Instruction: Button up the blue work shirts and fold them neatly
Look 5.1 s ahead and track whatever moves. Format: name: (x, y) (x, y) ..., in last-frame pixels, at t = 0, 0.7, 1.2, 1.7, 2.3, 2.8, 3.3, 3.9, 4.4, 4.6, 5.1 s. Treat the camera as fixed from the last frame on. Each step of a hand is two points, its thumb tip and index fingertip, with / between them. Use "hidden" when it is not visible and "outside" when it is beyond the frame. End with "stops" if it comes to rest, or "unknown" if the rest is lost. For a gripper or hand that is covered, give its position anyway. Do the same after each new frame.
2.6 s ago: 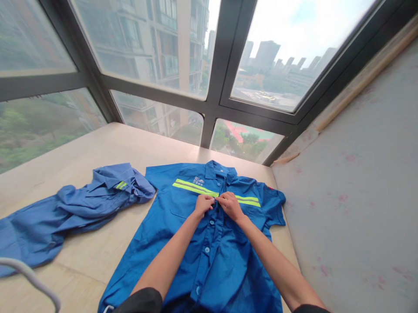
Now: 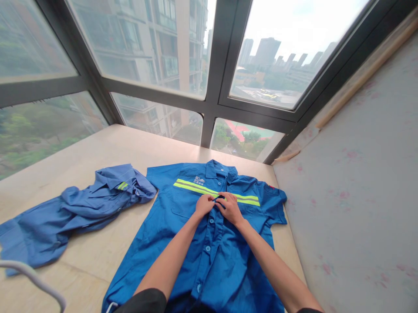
bright blue work shirt with yellow stripes: (210, 236) (209, 236) (210, 236) (209, 236) (209, 235) (210, 236) (210, 236) (211, 235) (211, 230) (211, 229) (212, 227)
left hand: (213, 204)/(215, 202) (216, 199)/(214, 203) (213, 198)/(214, 204) (213, 197)/(215, 203) (210, 200)/(213, 199) (216, 206)/(218, 198) (214, 209)/(211, 196) (219, 193)/(219, 186) (219, 189)/(219, 182) (219, 189)/(219, 181) (219, 188)/(217, 177)
right hand: (217, 203)/(215, 202) (215, 203)/(212, 205) (215, 203)/(212, 203) (216, 203)/(214, 203) (218, 200)/(217, 203) (227, 202)/(227, 193) (228, 202)/(229, 193) (228, 203)/(229, 194) (229, 200)/(229, 191) (229, 199)/(229, 190) (229, 196)/(229, 188)

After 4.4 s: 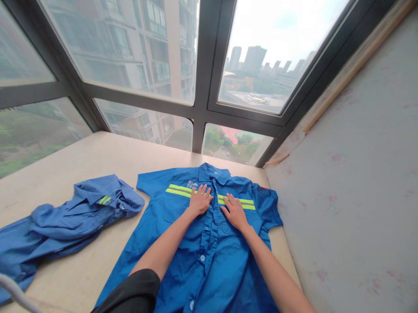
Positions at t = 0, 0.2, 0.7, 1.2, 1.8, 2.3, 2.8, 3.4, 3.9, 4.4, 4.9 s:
left hand: (212, 196)/(212, 189) (212, 197)/(212, 188) (212, 195)/(210, 184) (210, 191)/(209, 184) (209, 191)/(209, 184) (209, 192)/(209, 184) (206, 193)/(209, 187) (205, 194)/(209, 189) (208, 200)/(216, 197) (210, 198)/(215, 196) (210, 197)/(212, 191)
right hand: (222, 207)/(222, 198) (222, 206)/(222, 197) (222, 203)/(222, 194) (218, 196)/(219, 188) (217, 192)/(215, 194) (219, 194)/(210, 191) (213, 195)/(201, 185) (214, 195)/(213, 198) (213, 199)/(211, 203) (217, 193)/(215, 196) (224, 186)/(221, 188)

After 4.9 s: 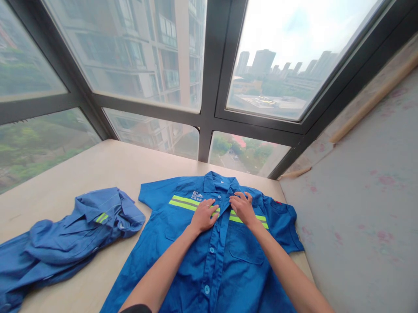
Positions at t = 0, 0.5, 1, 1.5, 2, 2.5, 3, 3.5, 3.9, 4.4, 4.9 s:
bright blue work shirt with yellow stripes: (210, 264) (210, 264) (210, 265) (211, 261) (212, 255) (212, 254) (212, 256) (212, 254) (212, 254) stops
left hand: (218, 214)/(220, 207) (217, 213)/(220, 207) (216, 207)/(219, 203) (218, 197)/(219, 196) (219, 195)/(220, 196) (219, 197)/(221, 195) (219, 199)/(221, 197) (218, 199)/(222, 198) stops
right hand: (233, 201)/(230, 204) (231, 199)/(228, 199) (223, 196)/(219, 196) (224, 195)/(223, 197) (224, 195)/(220, 194) (224, 196)/(219, 194) (223, 197)/(220, 196) (224, 196)/(220, 198) (225, 197)/(221, 198) (226, 196)/(225, 197) (222, 198)/(222, 199)

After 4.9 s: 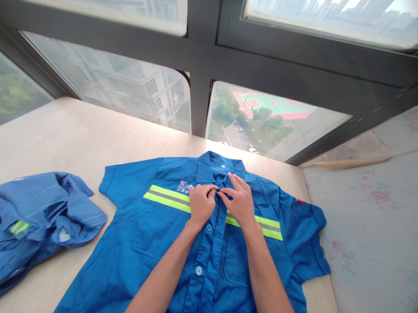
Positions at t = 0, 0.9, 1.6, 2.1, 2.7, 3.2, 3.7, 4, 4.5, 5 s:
bright blue work shirt with yellow stripes: (199, 270) (199, 268) (199, 266) (200, 265) (199, 266) (198, 265) (198, 268) (195, 275) (192, 290) outside
left hand: (213, 189)/(218, 188) (215, 189)/(216, 191) (213, 187)/(215, 190) (210, 186)/(214, 186) (212, 189)/(215, 186) (212, 190)/(216, 186) (212, 189)/(217, 187) (214, 190)/(217, 187) (204, 266)/(203, 229) outside/(183, 274)
right hand: (220, 192)/(220, 192) (217, 192)/(217, 193) (218, 193)/(216, 191) (227, 188)/(224, 188) (214, 193)/(211, 185) (225, 187)/(222, 182) (221, 186)/(223, 175) (222, 185)/(224, 174) (223, 182)/(224, 173) (217, 197)/(215, 184)

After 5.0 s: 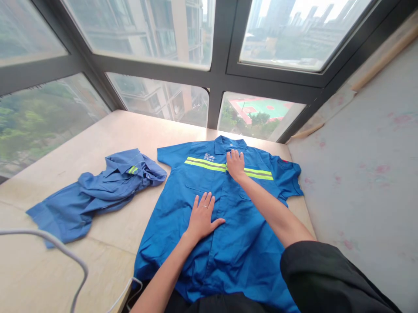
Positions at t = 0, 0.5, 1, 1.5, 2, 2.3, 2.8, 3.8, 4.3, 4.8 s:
bright blue work shirt with yellow stripes: (219, 208) (217, 217) (215, 219) (213, 236) (213, 236) (213, 236) (209, 224) (214, 220) (217, 221) (217, 223)
left hand: (224, 220)/(215, 197) (219, 215)/(212, 197) (218, 214)/(212, 196) (216, 221)/(210, 201) (212, 233)/(206, 210) (209, 236)/(204, 214) (252, 213)/(247, 199) (278, 214)/(273, 197) (273, 188)/(268, 182) unknown
right hand: (230, 159)/(227, 153) (219, 251)/(226, 224) (237, 265)/(244, 239) (238, 274)/(243, 245) (243, 304)/(241, 266) (257, 280)/(250, 250) (298, 207)/(305, 202) (298, 200)/(295, 198) (282, 207)/(275, 200) (264, 216)/(259, 210)

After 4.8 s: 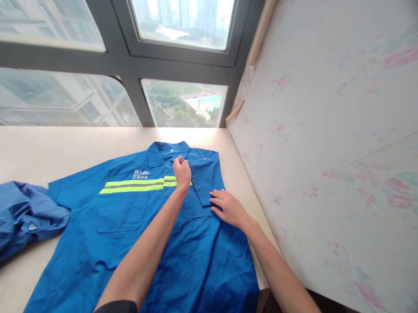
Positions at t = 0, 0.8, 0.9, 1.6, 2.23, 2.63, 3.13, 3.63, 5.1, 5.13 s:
bright blue work shirt with yellow stripes: (157, 238) (155, 236) (155, 236) (154, 237) (154, 237) (154, 237) (153, 237) (156, 236) (161, 230) (164, 228)
crumpled lighter blue work shirt: (13, 219) (13, 219) (13, 219) (13, 219) outside outside stops
right hand: (213, 206)/(208, 201) (209, 199)/(213, 183) (209, 199)/(212, 183) (161, 198)/(156, 186) (113, 205)/(118, 190) (115, 206)/(118, 190) unknown

